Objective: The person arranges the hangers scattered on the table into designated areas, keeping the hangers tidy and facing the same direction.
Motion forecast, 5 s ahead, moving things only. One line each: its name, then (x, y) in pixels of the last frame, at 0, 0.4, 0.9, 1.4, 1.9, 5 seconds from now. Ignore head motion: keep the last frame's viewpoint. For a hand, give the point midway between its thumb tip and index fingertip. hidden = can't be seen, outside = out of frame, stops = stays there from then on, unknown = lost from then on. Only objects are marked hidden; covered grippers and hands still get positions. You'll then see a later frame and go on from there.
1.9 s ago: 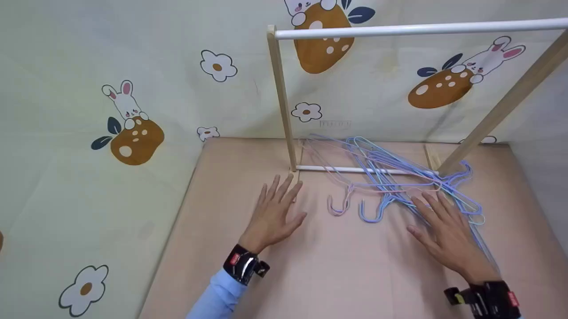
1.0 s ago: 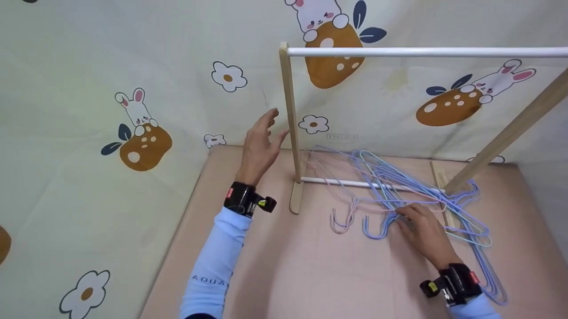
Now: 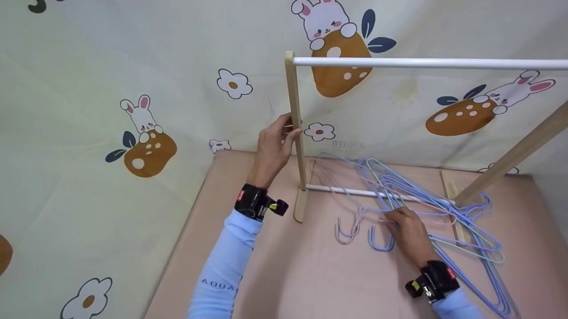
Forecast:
pink wire hanger: (374, 197) (373, 198) (382, 201) (403, 200) (435, 194) hidden
right hand: (383, 223) (381, 223) (394, 213) (422, 206) (460, 204) unknown

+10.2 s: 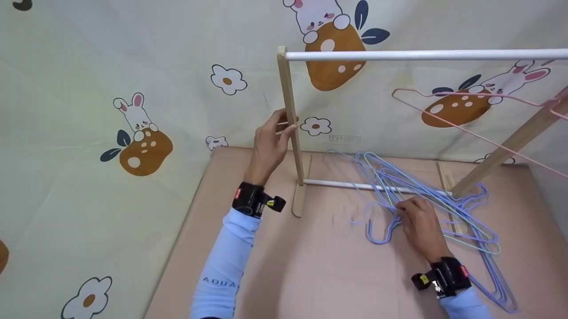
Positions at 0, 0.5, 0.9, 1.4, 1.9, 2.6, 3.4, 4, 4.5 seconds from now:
blue wire hanger: (383, 196) (391, 192) (400, 190) (408, 189) (415, 185) (429, 179) (452, 167) (466, 158) (483, 148)
right hand: (395, 212) (401, 206) (412, 201) (425, 199) (438, 195) (455, 188) (485, 176) (501, 169) (522, 160)

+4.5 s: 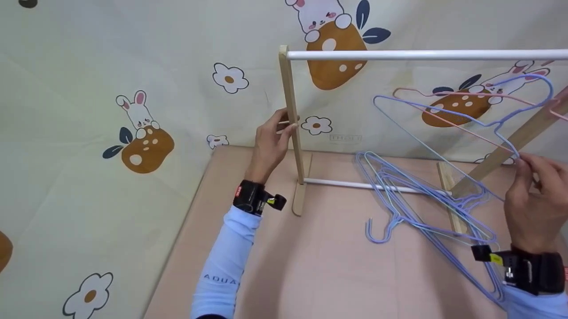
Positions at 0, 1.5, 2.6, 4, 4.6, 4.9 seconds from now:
blue wire hanger: (483, 147) (509, 132) (520, 131) stops
right hand: (521, 159) (558, 143) (545, 153) (403, 212) (401, 222) (401, 222)

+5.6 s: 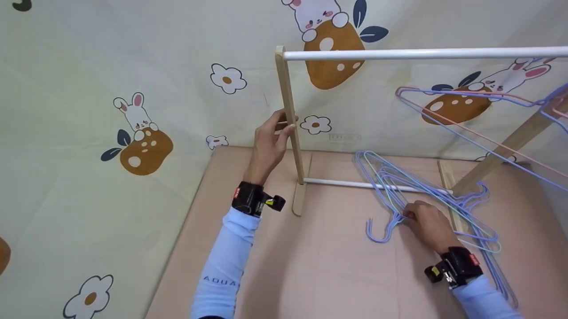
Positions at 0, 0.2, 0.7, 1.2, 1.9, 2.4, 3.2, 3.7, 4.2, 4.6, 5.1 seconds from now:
blue wire hanger: (416, 204) (416, 204) (416, 202) (418, 197) (426, 189) (433, 182) (445, 177) (456, 172) (469, 165) (485, 156) (501, 147)
right hand: (401, 221) (401, 221) (402, 218) (407, 208) (419, 191) (433, 183) (452, 172) (465, 167) (481, 158) (503, 150) (523, 143)

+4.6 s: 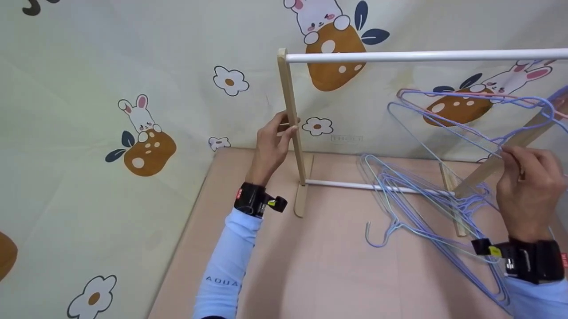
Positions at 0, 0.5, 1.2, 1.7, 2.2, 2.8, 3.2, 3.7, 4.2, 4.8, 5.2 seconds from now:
blue wire hanger: (486, 158) (503, 148) (523, 133) hidden hidden (517, 134) (515, 133) (519, 133) stops
right hand: (505, 152) (524, 144) (555, 127) unknown

